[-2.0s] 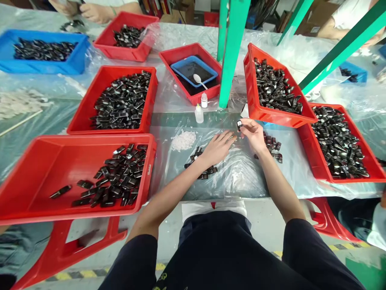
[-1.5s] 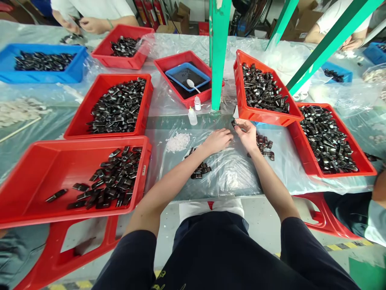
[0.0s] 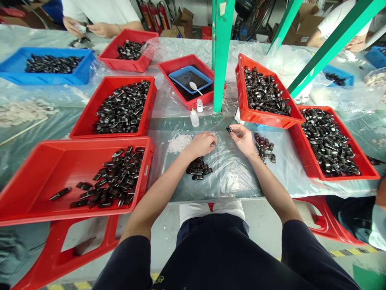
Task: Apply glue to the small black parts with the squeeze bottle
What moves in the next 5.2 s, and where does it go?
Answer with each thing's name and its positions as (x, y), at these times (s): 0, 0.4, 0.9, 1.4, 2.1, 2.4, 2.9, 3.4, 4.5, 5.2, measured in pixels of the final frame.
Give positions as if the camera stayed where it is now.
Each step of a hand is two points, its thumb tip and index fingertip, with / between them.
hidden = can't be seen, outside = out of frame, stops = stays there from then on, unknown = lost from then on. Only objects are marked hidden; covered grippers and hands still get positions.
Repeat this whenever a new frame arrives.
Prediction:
small black plastic part: (229, 129) (222, 134) (221, 136) (219, 138) (217, 140) (216, 140) (217, 140) (220, 154) (232, 141) (232, 142)
left hand: (213, 146)/(214, 147) (213, 144)/(215, 143) (212, 145)/(213, 147) (213, 150)/(214, 152) (214, 139)/(213, 139) (213, 139)/(213, 139) (215, 139)/(214, 137) (201, 132)/(203, 131) (210, 147)/(212, 146) (210, 149)/(213, 150)
right hand: (229, 132)/(229, 128) (223, 137)/(222, 134) (222, 139)/(220, 136) (220, 140)/(218, 137) (217, 143)/(215, 140) (217, 143)/(216, 137) (215, 141)/(217, 134) (207, 154)/(208, 154) (220, 138)/(220, 138) (220, 138)/(220, 138)

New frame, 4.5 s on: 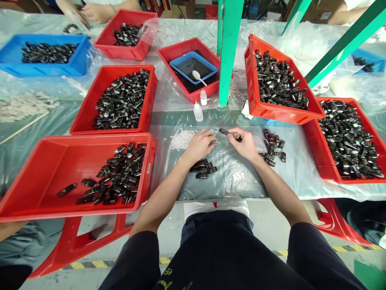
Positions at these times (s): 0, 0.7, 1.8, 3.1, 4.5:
small black plastic part: (239, 139) (239, 140) (236, 142) (233, 144) (222, 162)
left hand: (215, 144)/(217, 143) (215, 146)/(218, 147) (217, 134)/(215, 133) (220, 136)/(220, 133) (204, 122)/(205, 124)
right hand: (227, 135)/(226, 135) (226, 135)/(225, 135) (224, 139)/(223, 140) (222, 139)/(221, 141) (211, 168)/(209, 163)

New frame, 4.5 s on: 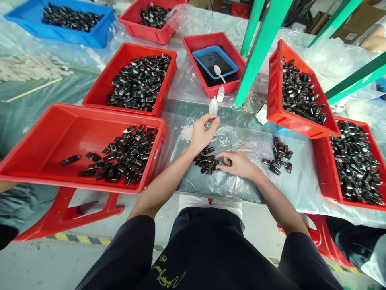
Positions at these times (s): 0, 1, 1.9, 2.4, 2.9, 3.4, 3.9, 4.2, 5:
small black plastic part: (229, 161) (248, 144) (249, 143) (248, 144) (247, 145) (246, 143) hidden hidden hidden
small black plastic part: (215, 162) (235, 135) (235, 134) (233, 135) (233, 136) (234, 133) (238, 137) (239, 136) (238, 133)
left hand: (220, 118)/(219, 121) (222, 144)/(224, 144) (225, 145)/(222, 143) (229, 131)/(227, 133) (231, 133)/(228, 135) (232, 134)/(231, 131) (236, 138)/(234, 134) (224, 128)/(224, 127) (225, 139)/(226, 140)
right hand: (217, 166)/(216, 160) (234, 139)/(235, 138) (234, 139)/(236, 138) (234, 139)/(234, 139) (233, 141)/(233, 140) (234, 136)/(234, 141) (236, 129)/(234, 141) (239, 131)/(236, 140) (236, 136)/(234, 143)

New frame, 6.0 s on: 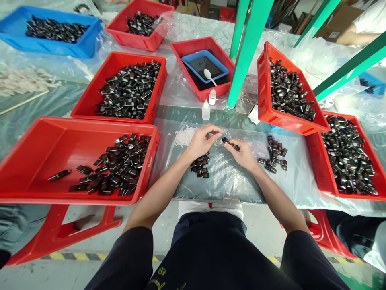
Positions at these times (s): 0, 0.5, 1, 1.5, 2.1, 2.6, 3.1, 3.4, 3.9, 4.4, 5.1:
small black plastic part: (225, 140) (225, 141) (228, 140) (229, 141) (227, 141) (229, 140) (228, 144) (234, 148) (241, 147) (238, 144) (243, 143)
small black plastic part: hidden hidden hidden hidden hidden hidden hidden hidden (201, 150) (218, 137) (230, 137)
left hand: (222, 134)/(222, 135) (225, 136)/(221, 136) (227, 138)/(224, 140) (225, 140)/(223, 141) (228, 138)/(224, 139) (230, 138)/(226, 138) (229, 137)/(225, 134) (221, 133)/(221, 131) (204, 147)/(202, 144) (219, 136)/(218, 132) (218, 139)/(218, 139)
right hand: (223, 144)/(228, 150) (223, 144)/(228, 151) (226, 143)/(225, 145) (226, 144)/(224, 143) (225, 143)/(224, 147) (226, 141)/(226, 147) (234, 129)/(225, 143) (230, 137)/(229, 140) (239, 137)/(238, 135) (225, 141)/(226, 144) (230, 135)/(230, 140)

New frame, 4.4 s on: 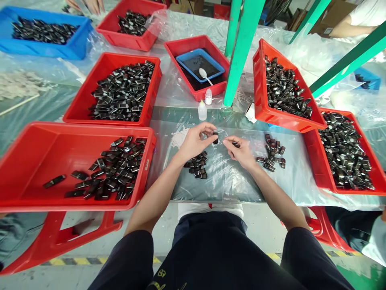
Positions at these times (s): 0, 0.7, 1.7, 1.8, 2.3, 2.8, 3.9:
small black plastic part: (215, 138) (227, 137) (225, 139) (224, 139) (222, 146) stops
left hand: (216, 137)/(215, 132) (215, 139)/(215, 140) (209, 140)/(210, 141) (211, 140)/(211, 141) (221, 147)/(217, 147) (220, 150)/(215, 150) (216, 145)/(219, 148)
right hand: (222, 141)/(223, 144) (227, 136)/(227, 140) (224, 139)/(225, 140) (224, 140)/(224, 141) (218, 147)/(218, 149) stops

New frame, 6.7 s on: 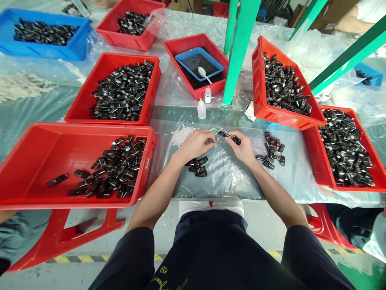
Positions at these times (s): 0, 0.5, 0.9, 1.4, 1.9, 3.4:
small black plastic part: (223, 134) (221, 136) (221, 136) (220, 136) (221, 136) (231, 149)
left hand: (215, 143)/(214, 144) (211, 141)/(213, 143) (216, 134)/(216, 135) (216, 135)/(216, 136) (218, 135)/(218, 135) (198, 153)/(196, 152)

